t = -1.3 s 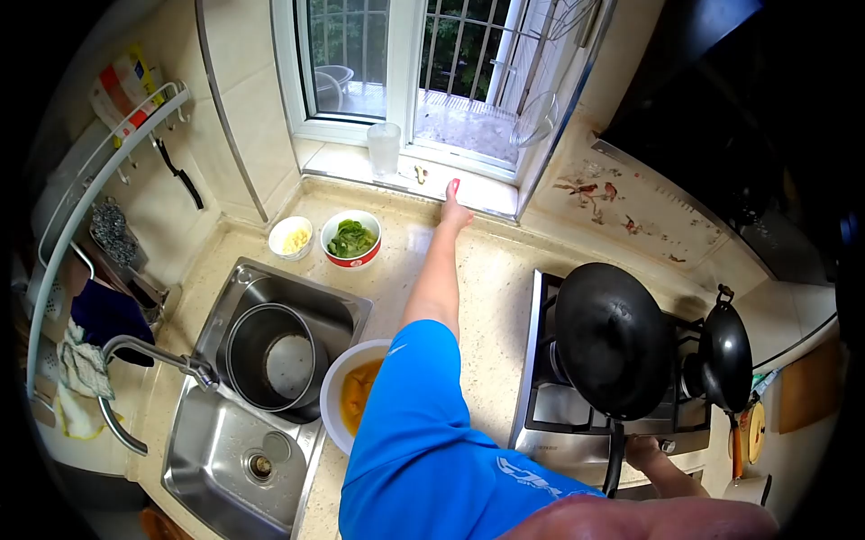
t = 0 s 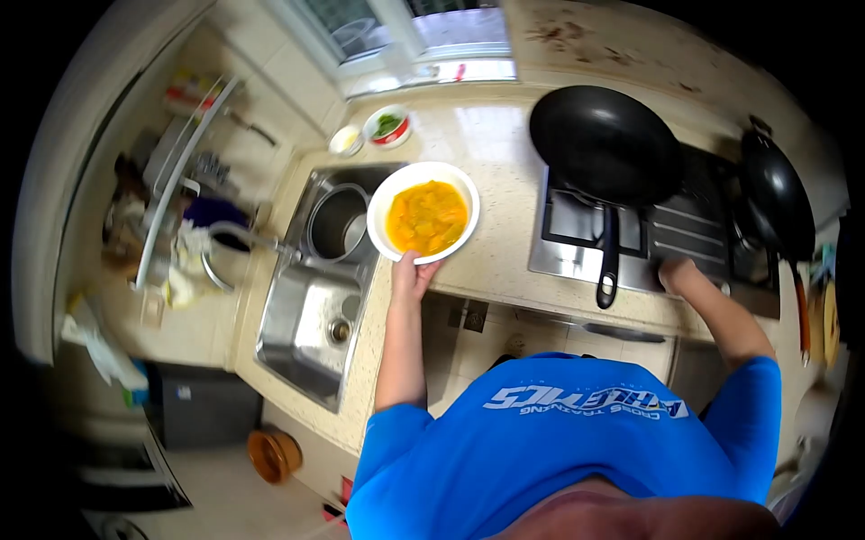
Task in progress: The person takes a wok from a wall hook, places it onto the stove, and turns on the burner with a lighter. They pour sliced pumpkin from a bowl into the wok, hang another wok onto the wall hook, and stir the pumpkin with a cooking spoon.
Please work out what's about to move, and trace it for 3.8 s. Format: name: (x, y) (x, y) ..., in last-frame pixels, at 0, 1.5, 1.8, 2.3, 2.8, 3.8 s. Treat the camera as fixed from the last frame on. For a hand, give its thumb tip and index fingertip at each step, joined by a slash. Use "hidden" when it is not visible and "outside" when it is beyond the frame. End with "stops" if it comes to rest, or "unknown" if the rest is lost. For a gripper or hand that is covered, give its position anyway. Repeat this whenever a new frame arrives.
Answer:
white bowl with red fruit print: (423, 212) (565, 88) (591, 85) (504, 85) (455, 142) (312, 206)
sliced pumpkin: (427, 219) (595, 151) (605, 159) stops
left hand: (421, 249)/(420, 234) (544, 102)/(535, 68) (559, 99)/(565, 54) (494, 110)/(507, 108) (439, 166)/(456, 162) (300, 252)/(319, 241)

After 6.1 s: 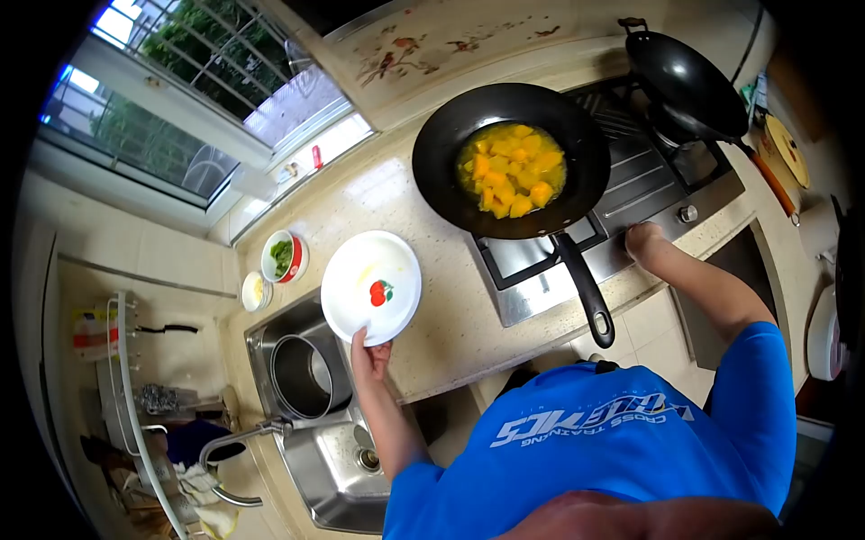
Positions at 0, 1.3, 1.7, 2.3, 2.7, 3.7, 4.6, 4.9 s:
left hand: (363, 326)/(372, 321) (617, 270)/(620, 274) (605, 290)/(614, 284) (515, 457)/(530, 449) (506, 502)/(517, 496) (586, 398)/(595, 387) (610, 294)/(626, 299) (595, 333)/(624, 322)
right hand: (635, 243)/(636, 235) (624, 254)/(630, 254) (623, 256)/(621, 252) (618, 245)/(614, 240) (613, 231)/(611, 225) (617, 238)/(614, 232) (621, 250)/(619, 247) (621, 252)/(619, 247)

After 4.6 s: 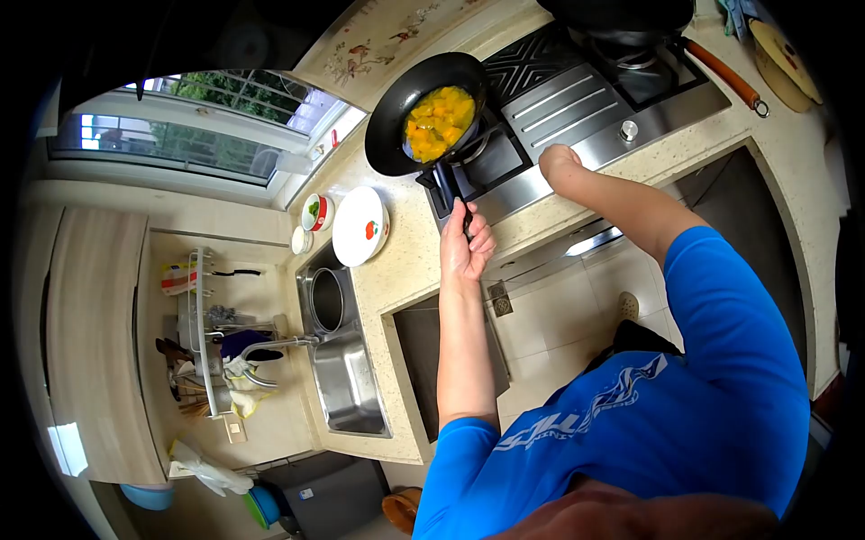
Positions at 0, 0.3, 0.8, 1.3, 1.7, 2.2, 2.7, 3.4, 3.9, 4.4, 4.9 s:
left hand: (451, 203)/(473, 207) (455, 239)/(492, 232) (478, 347)/(496, 345) (505, 384)/(515, 386) (504, 380)/(512, 382) (511, 405)/(517, 406) (528, 412)/(534, 414) (584, 390)/(583, 394) unknown
right hand: (569, 179)/(567, 176) (570, 181)/(568, 177) (569, 176)/(563, 167) (533, 182)/(533, 133) (526, 184)/(532, 141) stops

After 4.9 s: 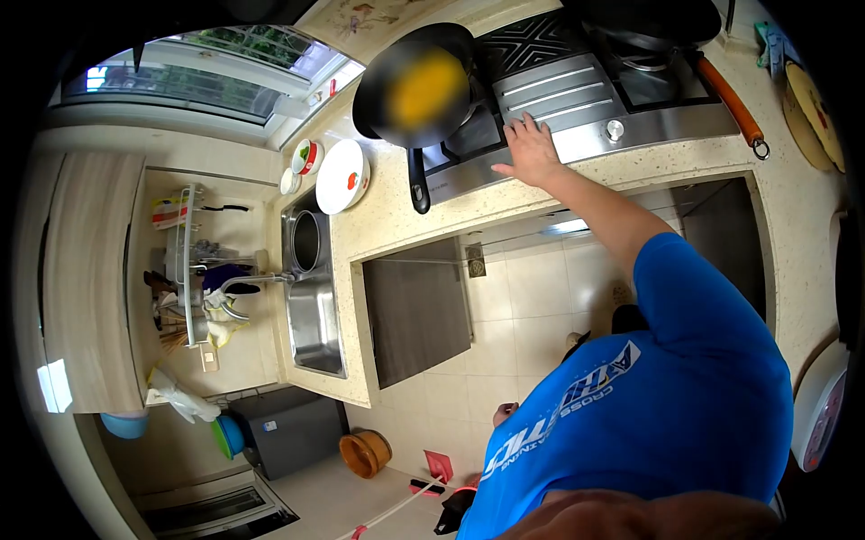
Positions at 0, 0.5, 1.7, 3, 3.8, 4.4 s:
left hand: (517, 403)/(513, 407) (511, 400)/(506, 403) (514, 360)/(513, 363) (371, 197)/(377, 194) (366, 179)/(385, 177) (298, 131)/(305, 132)
right hand: (499, 165)/(512, 125) (532, 160)/(534, 134) (495, 157)/(501, 119) (513, 147)/(538, 151) (510, 155)/(537, 154) (541, 157)/(547, 146)

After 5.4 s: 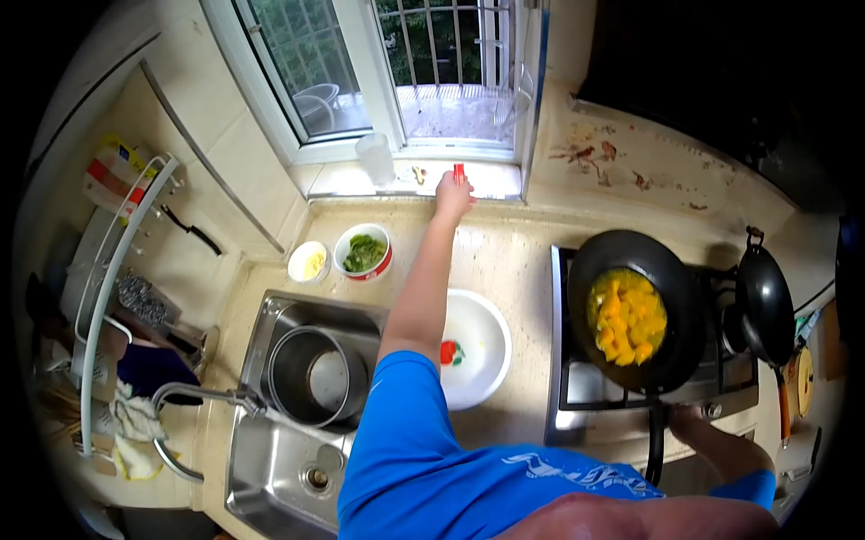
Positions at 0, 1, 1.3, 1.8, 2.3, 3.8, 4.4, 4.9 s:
black wok with black handle: (634, 312) (634, 312) (634, 312) (634, 312) (634, 312) (634, 312) (634, 312) (650, 321)
red lighter: (458, 173) (589, 395) (584, 376) (594, 367) (597, 359) (459, 181) (453, 175) (453, 175)
left hand: (467, 185)/(463, 182) (601, 401)/(584, 405) (595, 384)/(577, 384) (605, 378)/(585, 375) (608, 365)/(591, 363) (467, 196)/(454, 181) (597, 419)/(604, 411) (668, 443)/(668, 451)

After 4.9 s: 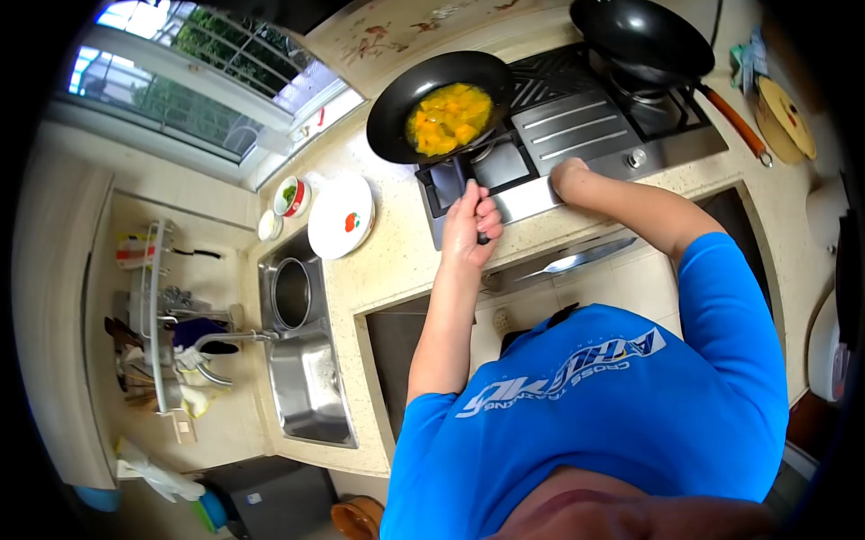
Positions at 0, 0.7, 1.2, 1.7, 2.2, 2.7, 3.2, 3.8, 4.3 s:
left hand: (472, 184)/(485, 193) (466, 200)/(500, 199) (553, 204)/(553, 185) (553, 187)/(553, 174) (578, 183)/(564, 168) stops
right hand: (572, 195)/(568, 187) (576, 203)/(573, 195) (573, 202)/(569, 186) (560, 193)/(556, 185) (567, 190)/(556, 182) (577, 181)/(575, 174) (665, 193)/(667, 196) (715, 138)/(705, 146) (695, 80)/(683, 86)

